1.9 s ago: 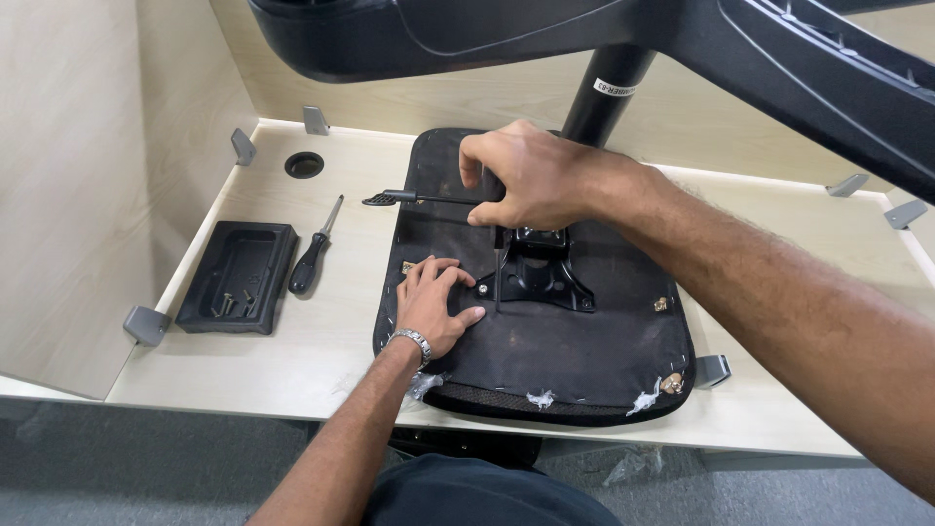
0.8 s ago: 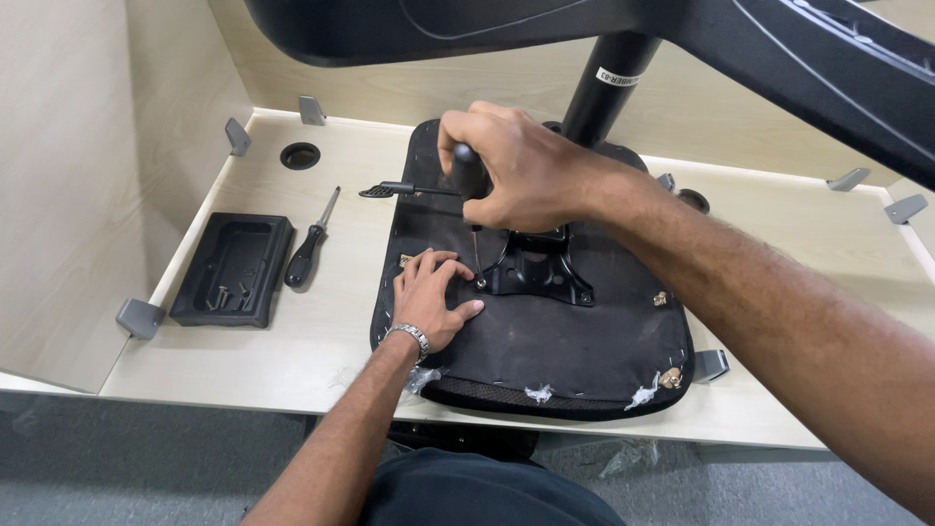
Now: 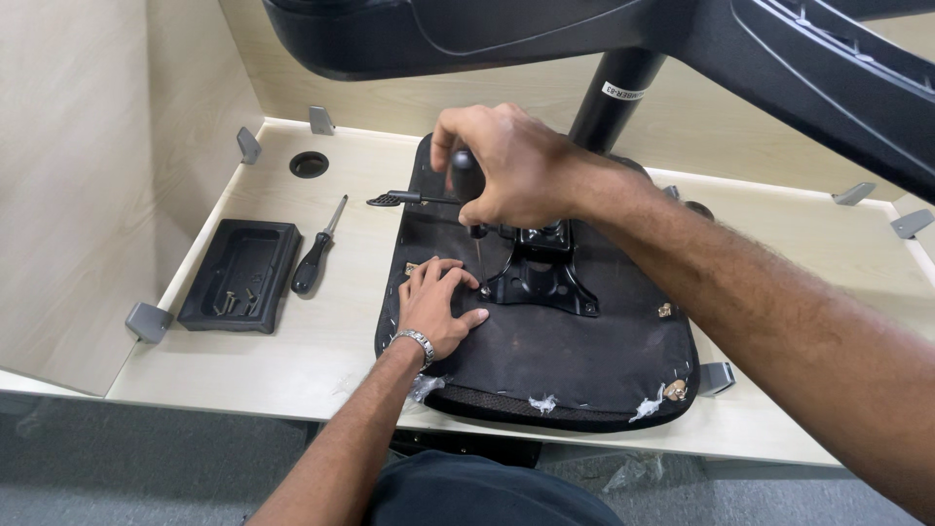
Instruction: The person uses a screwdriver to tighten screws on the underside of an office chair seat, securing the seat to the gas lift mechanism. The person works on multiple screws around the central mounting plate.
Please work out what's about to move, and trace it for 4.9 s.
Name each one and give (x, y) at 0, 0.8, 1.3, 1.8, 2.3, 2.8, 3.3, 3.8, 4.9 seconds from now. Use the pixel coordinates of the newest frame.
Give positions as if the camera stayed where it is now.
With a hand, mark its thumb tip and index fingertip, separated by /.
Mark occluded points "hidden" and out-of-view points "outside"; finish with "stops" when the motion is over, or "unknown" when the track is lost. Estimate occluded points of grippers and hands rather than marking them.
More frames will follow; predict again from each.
long black-handled screwdriver: (475, 222) (469, 214) (485, 202) (506, 227) (561, 239) (634, 273) (624, 313) (554, 315) (561, 311)
left hand: (487, 319)/(473, 289) (486, 319)/(474, 290) (487, 318)/(474, 290) (485, 319)/(479, 294) (488, 305)/(482, 296) (487, 295)/(485, 291) (494, 289)/(477, 290) (487, 288)/(477, 291) (493, 296)/(467, 298)
right hand: (466, 217)/(451, 172) (443, 189)/(444, 152) (458, 152)/(465, 140) (469, 190)/(484, 166) (555, 197)/(571, 180) (671, 234)/(683, 248) (670, 315)/(654, 331) (584, 326)/(576, 331) (595, 319)/(588, 328)

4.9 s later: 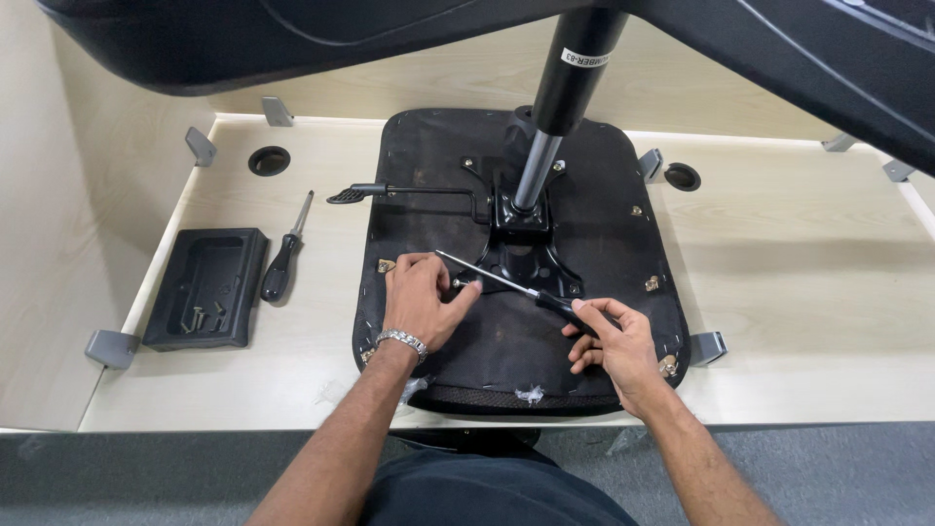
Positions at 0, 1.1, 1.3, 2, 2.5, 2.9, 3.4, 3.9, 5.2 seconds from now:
long black-handled screwdriver: (545, 298) (549, 299) (549, 300) (550, 300) (548, 298) (544, 298) (543, 300) (545, 298) (614, 309)
small silver screw: (457, 282) (476, 299) (479, 303) hidden hidden hidden hidden hidden hidden
left hand: (473, 289)/(446, 293) (459, 270)/(450, 304) (473, 299)/(444, 310) (493, 317)/(489, 311) (365, 297)/(366, 291) (252, 314)/(250, 311) (212, 301)/(208, 293) (343, 293)/(329, 287) (366, 312)/(367, 281)
right hand: (580, 304)/(574, 313) (583, 304)/(576, 313) (582, 303)/(575, 314) (582, 303)/(576, 315) (583, 302)/(577, 312) (580, 302)/(576, 313) (580, 304)/(576, 316) (579, 304)/(576, 313) (635, 318)/(638, 317)

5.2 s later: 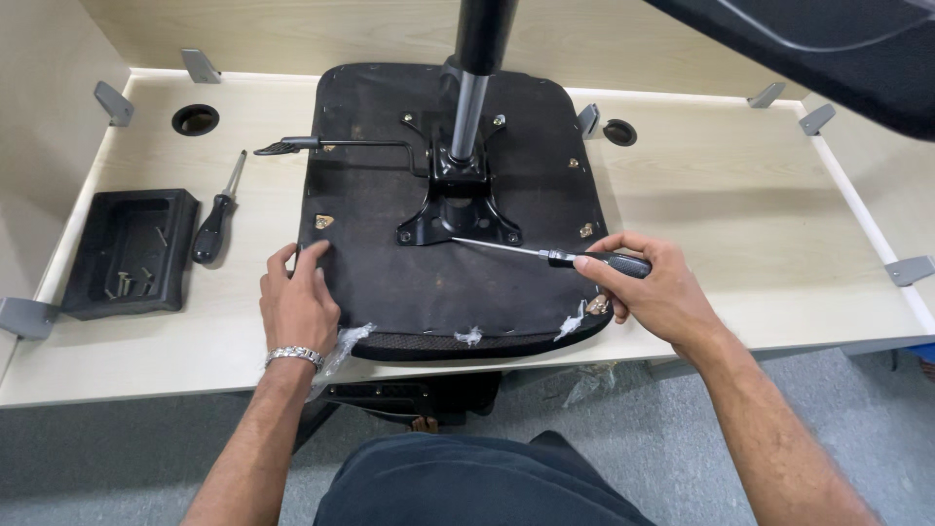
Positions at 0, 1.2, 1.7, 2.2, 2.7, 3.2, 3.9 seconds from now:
long black-handled screwdriver: (561, 259) (712, 270) (707, 284) (714, 280) (724, 279) (711, 281) (703, 279)
left hand: (319, 277)/(319, 246) (491, 379)/(435, 264) (491, 374)/(434, 258) (491, 369)/(435, 255) stops
right hand: (580, 265)/(584, 265) (735, 267)/(735, 237) (721, 266)/(731, 259) (724, 258)/(727, 256) (731, 256)/(734, 255) (726, 258)/(726, 256) (719, 261)/(727, 261)

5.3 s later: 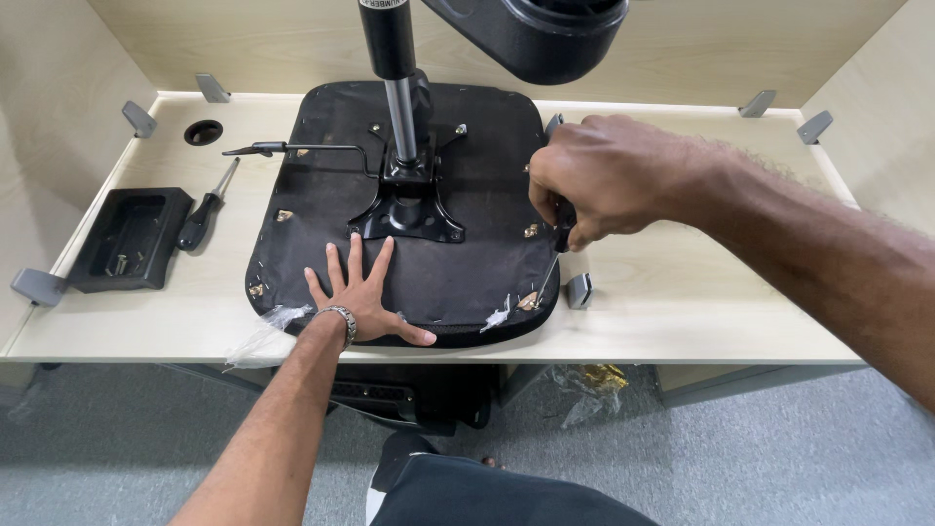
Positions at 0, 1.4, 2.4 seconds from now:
right hand: (572, 249)/(572, 221) (558, 193)/(575, 168) (522, 169)/(557, 214)

